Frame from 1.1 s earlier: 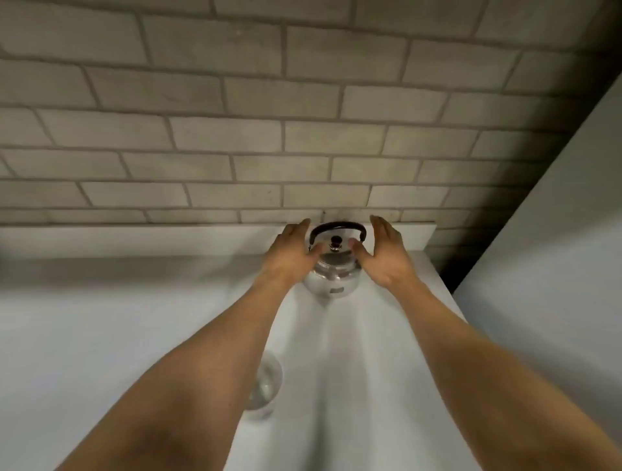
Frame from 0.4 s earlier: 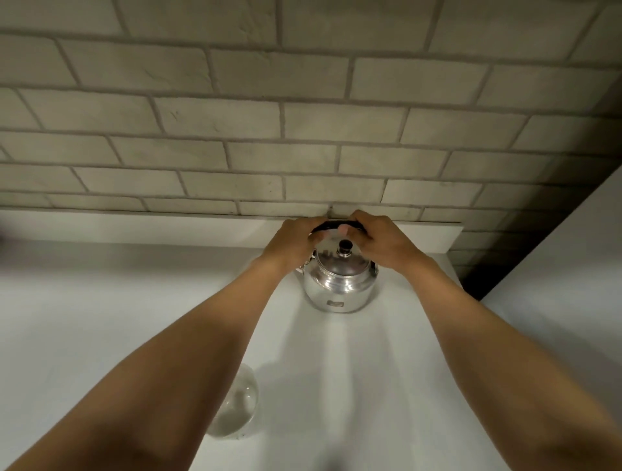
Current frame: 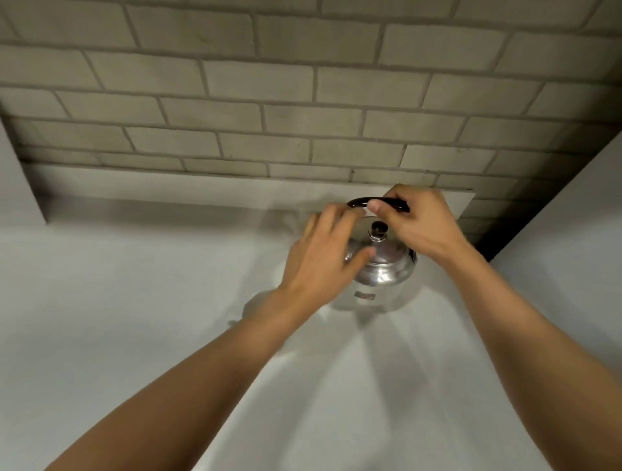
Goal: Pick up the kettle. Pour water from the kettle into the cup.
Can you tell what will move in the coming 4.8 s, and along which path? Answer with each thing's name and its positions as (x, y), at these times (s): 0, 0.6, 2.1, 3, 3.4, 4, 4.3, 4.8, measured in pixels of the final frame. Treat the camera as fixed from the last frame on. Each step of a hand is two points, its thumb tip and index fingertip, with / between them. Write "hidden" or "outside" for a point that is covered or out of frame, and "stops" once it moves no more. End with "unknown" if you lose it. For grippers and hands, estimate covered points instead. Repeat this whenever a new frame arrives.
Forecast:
silver kettle with black handle: (375, 260) (374, 334) (380, 330) (382, 308) stops
left hand: (373, 251)/(362, 213) (372, 343)/(353, 291) (360, 334)/(341, 283) (363, 313)/(350, 273) (360, 312)/(347, 273) (358, 313)/(349, 275) stops
right hand: (372, 200)/(382, 211) (350, 271)/(366, 274) (273, 277)/(291, 262) (271, 267)/(291, 251) (267, 270)/(289, 254) (262, 271)/(284, 255) (263, 273)/(283, 256) (259, 276)/(279, 254)

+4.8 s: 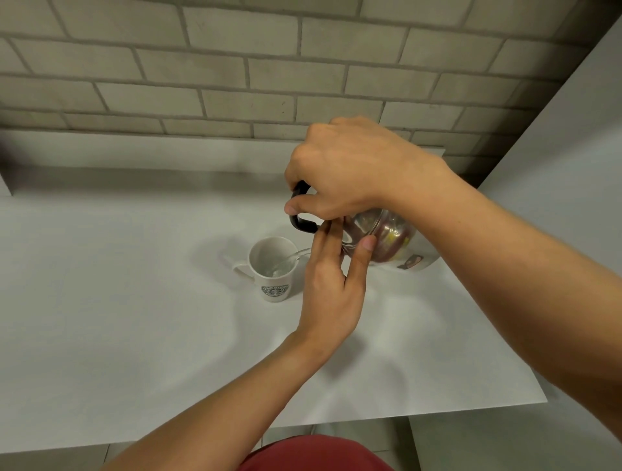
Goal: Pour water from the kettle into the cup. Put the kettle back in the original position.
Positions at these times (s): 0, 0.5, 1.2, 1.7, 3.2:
silver kettle with black handle: (385, 227) (381, 241) (382, 251) (367, 215) (327, 177)
left hand: (363, 233)/(352, 208) (370, 247)/(348, 210) (351, 207)/(352, 186) (342, 168)/(342, 161) (318, 145)/(304, 124)
right hand: (279, 203)/(292, 188) (309, 194)/(316, 188) (380, 191)/(379, 191) (410, 176)/(398, 165) (349, 151)/(360, 135)

